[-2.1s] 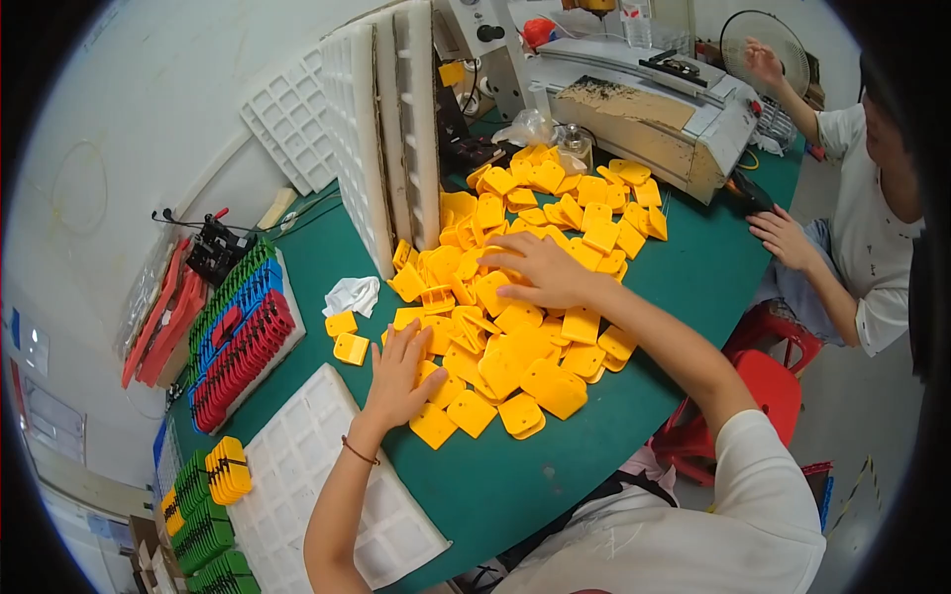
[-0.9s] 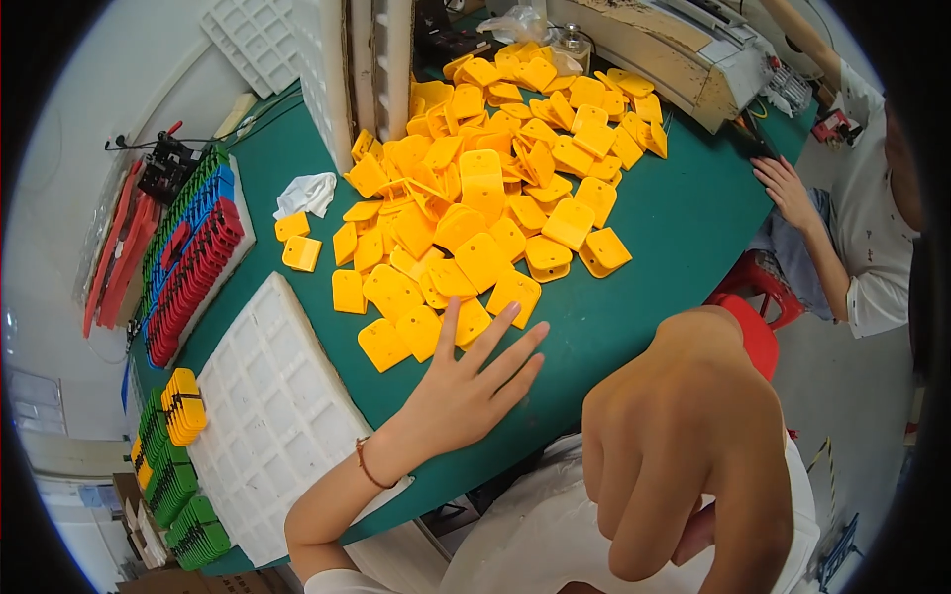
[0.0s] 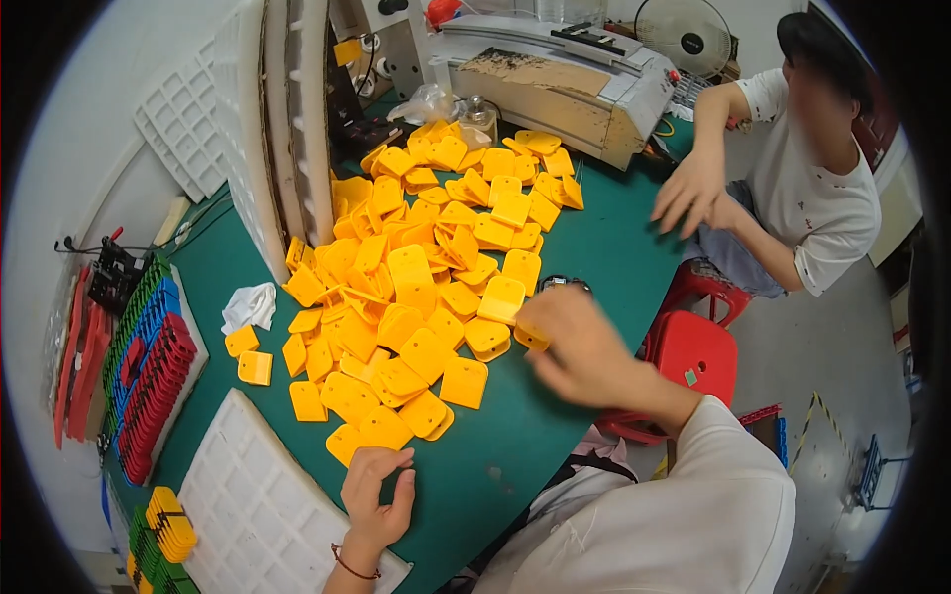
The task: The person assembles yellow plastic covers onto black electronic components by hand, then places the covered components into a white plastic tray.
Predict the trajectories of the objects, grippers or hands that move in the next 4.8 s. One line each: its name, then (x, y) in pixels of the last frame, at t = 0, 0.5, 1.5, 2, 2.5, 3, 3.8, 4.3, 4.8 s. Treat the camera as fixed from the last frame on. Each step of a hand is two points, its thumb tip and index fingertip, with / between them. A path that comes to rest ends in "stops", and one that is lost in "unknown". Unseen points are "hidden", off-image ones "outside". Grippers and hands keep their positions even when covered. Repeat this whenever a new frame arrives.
black round watch body: (562, 285) (563, 286) (373, 445) (373, 442) (382, 446) (382, 448) (383, 451) (377, 450) (400, 463)
left hand: (408, 471)/(407, 457) (403, 468)/(405, 452) (346, 441)/(378, 404) (366, 454)/(372, 403) (386, 459)/(381, 412) (391, 464)/(385, 417) (392, 465)/(384, 418) (405, 469)/(383, 445) (420, 481)/(404, 471)
right hand: (537, 358)/(521, 324) (568, 306)/(565, 244) (431, 438)/(382, 414) (424, 447)/(385, 423) (428, 451)/(393, 431) (429, 449)/(395, 434) (429, 449)/(396, 436) (419, 450)/(385, 422) (431, 459)/(406, 449)

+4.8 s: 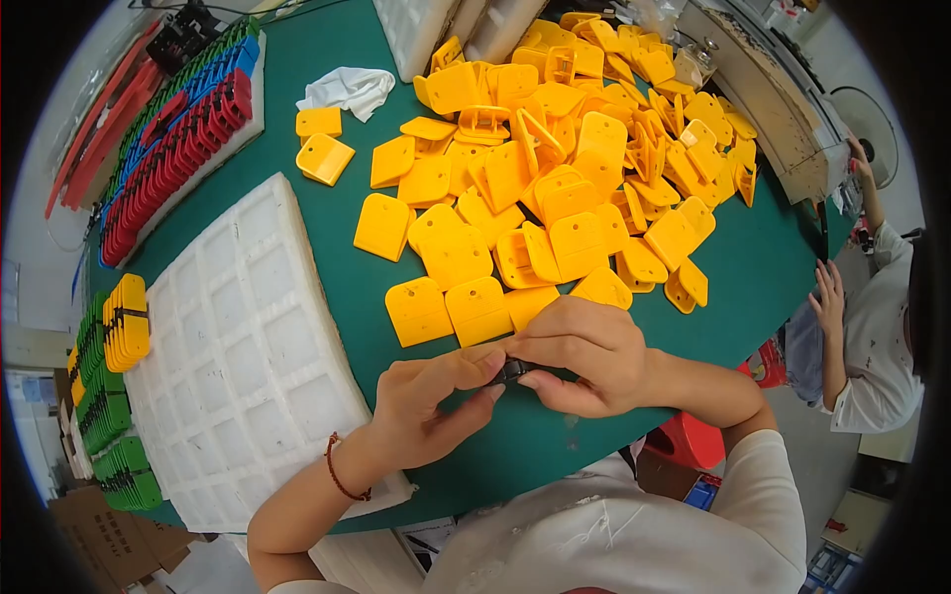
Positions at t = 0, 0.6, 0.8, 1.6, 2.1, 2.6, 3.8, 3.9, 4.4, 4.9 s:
black round watch body: (510, 370) (484, 368) (484, 372) (471, 337) (467, 327) (454, 323) (474, 338) (490, 347) (484, 347) (208, 251)
yellow plastic clip cover: (576, 245) (576, 245) (576, 245) (576, 245) (562, 253) (544, 320) (454, 379) (468, 385) (469, 379) (198, 293)
yellow plastic clip cover: (526, 255) (526, 255) (526, 255) (526, 255) (526, 255) (526, 255) (545, 263) (545, 269) (527, 324) (219, 213)
left hand: (492, 393)/(488, 375) (483, 381)/(488, 350) (490, 384)/(474, 366) (480, 356)/(456, 310) (470, 350)/(453, 310) (463, 344)/(435, 314) (486, 377)/(476, 310) (502, 389)/(491, 320) (506, 383)/(492, 315) (222, 252)/(200, 236)
right hand: (529, 375)/(516, 352) (515, 379)/(517, 329) (515, 378)/(506, 342) (584, 237)/(584, 208) (550, 272)/(557, 237) (588, 326)/(610, 336) (551, 296)/(556, 249) (557, 290)/(564, 229) (532, 330)/(530, 280) (576, 279)/(542, 242)

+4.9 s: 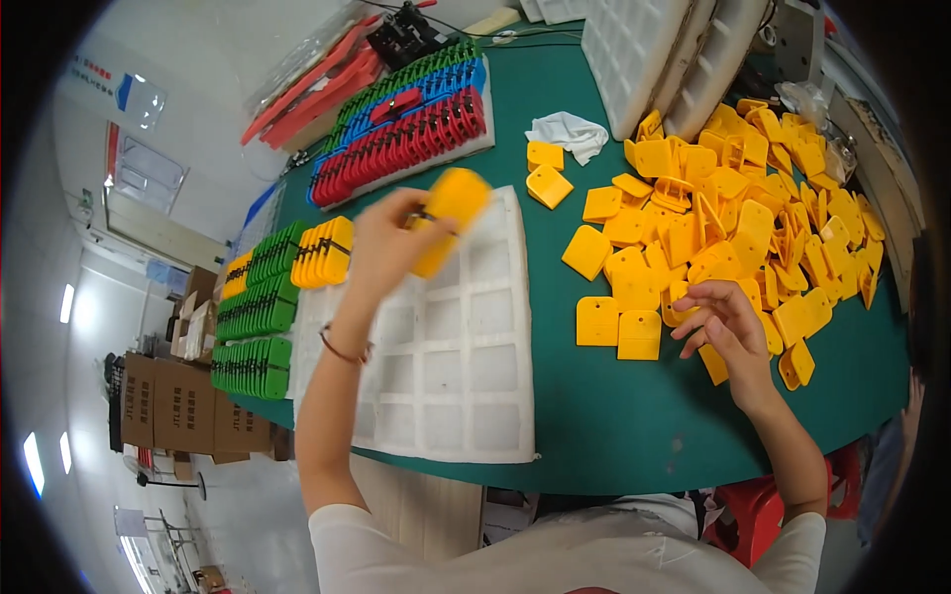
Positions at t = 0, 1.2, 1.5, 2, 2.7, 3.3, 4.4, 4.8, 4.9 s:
black round watch body: hidden (881, 384) (881, 384) (824, 340) (643, 337) (645, 347) (640, 355) stops
left hand: (455, 228)/(435, 210) (528, 316)/(524, 261) (595, 429)/(608, 376) (634, 420)/(659, 393) (614, 332)/(644, 305) (619, 358)/(643, 317) (623, 371)/(643, 329) stops
right hand: (710, 322)/(694, 291) (661, 352)/(658, 318) (795, 387)/(833, 330) (799, 376)/(847, 310) (675, 373)/(661, 319) (664, 379)/(657, 355) (659, 387)/(653, 364) stops

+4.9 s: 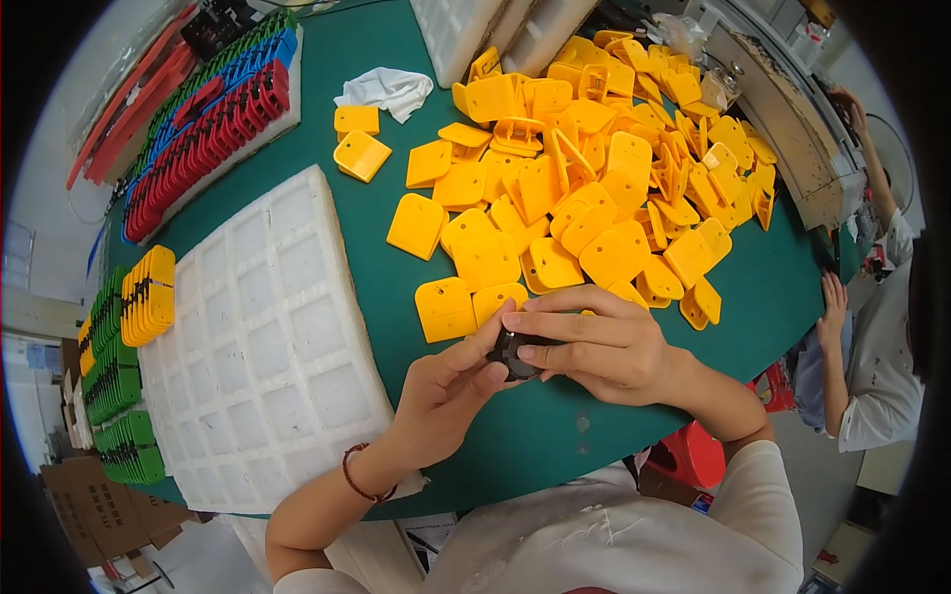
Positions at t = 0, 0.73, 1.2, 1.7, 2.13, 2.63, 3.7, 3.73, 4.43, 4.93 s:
black round watch body: (517, 353) (519, 356) (520, 357) (509, 356) (530, 369) (546, 378) (526, 398) (529, 397) (506, 354) (496, 351)
yellow plastic clip cover: (615, 254) (615, 254) (615, 254) (615, 254) (615, 254) (615, 254) (615, 254) (615, 254) (606, 247) (586, 350)
left hand: (499, 368)/(510, 306) (503, 372)/(511, 306) (503, 375)/(514, 311) (505, 379)/(510, 319) (505, 397)/(504, 375) (519, 405)/(514, 371) (522, 416)/(501, 403) (522, 417)/(503, 404) (498, 374)/(488, 335) (492, 375)/(479, 348)
right hand: (547, 372)/(535, 351) (547, 369)/(539, 352) (548, 372)/(538, 353) (540, 395)/(527, 361) (540, 386)/(534, 350) (547, 390)/(545, 362) (540, 411)/(542, 389) (540, 412)/(543, 388) (617, 257)/(633, 236) (617, 356)/(644, 339)

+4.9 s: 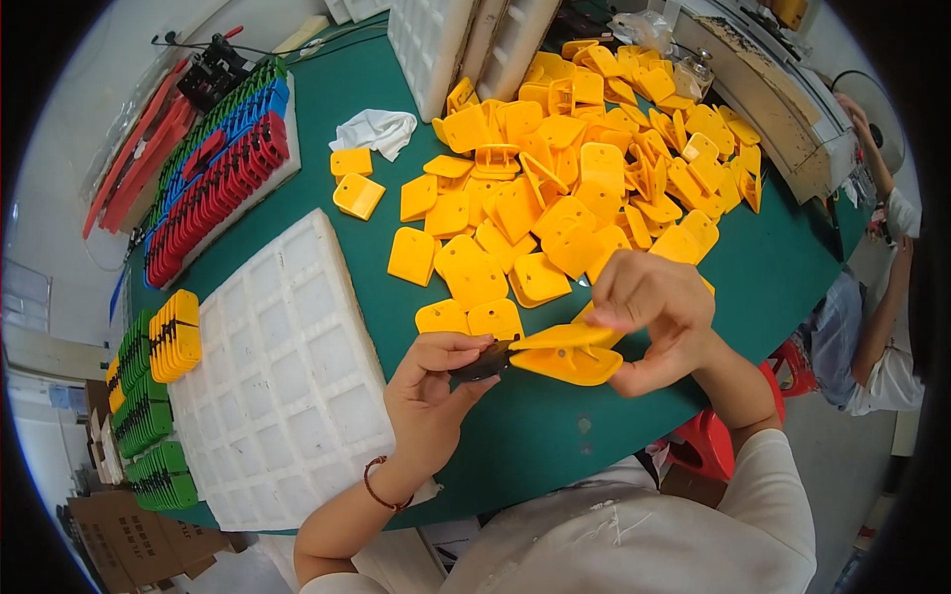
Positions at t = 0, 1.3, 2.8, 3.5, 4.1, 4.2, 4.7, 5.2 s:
black round watch body: (481, 361) (493, 385) (509, 411) (239, 293) (197, 315) (200, 312) (203, 310) hidden
yellow plastic clip cover: (565, 353) (531, 374) (506, 436) (246, 325) (197, 334) hidden hidden hidden
yellow plastic clip cover: hidden (539, 271) (519, 371) (228, 265) (193, 299) (197, 295) (200, 293) hidden
left hand: (491, 385)/(474, 360) (506, 413)/(486, 387) (551, 439)/(522, 364) (245, 292)/(211, 270) (196, 310)/(160, 303) (188, 307)/(149, 316) (161, 345)/(169, 378) (201, 277)/(150, 291)
right hand: (599, 356)/(620, 338) (561, 303)/(553, 269) (538, 368)/(528, 340) (561, 322)/(533, 273) (547, 326)/(531, 287) (547, 325)/(531, 287) (545, 323)/(528, 289) (531, 324)/(518, 292)

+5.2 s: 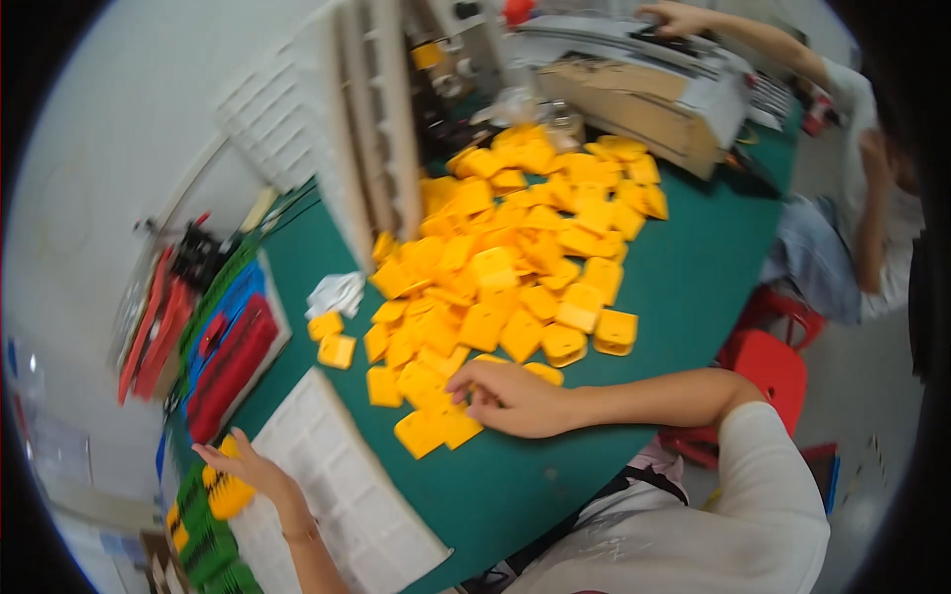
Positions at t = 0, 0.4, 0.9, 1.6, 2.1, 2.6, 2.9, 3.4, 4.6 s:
black round watch body: hidden hidden (709, 279) (683, 291) (461, 445) (446, 435) (447, 431) (449, 441) (452, 443)
left hand: (235, 432)/(197, 446) (437, 576)/(439, 535) outside (467, 511)/(491, 473) (433, 431)/(460, 415) (438, 442)/(450, 407) (442, 445)/(451, 407) (457, 454)/(457, 409) (469, 459)/(466, 416)
right hand: (475, 412)/(458, 391) (549, 428)/(530, 410) (639, 343)/(631, 317) (694, 316)/(693, 239) (513, 448)/(460, 422) (512, 446)/(460, 414) (506, 437)/(463, 411) (503, 441)/(476, 432) (500, 440)/(476, 431)

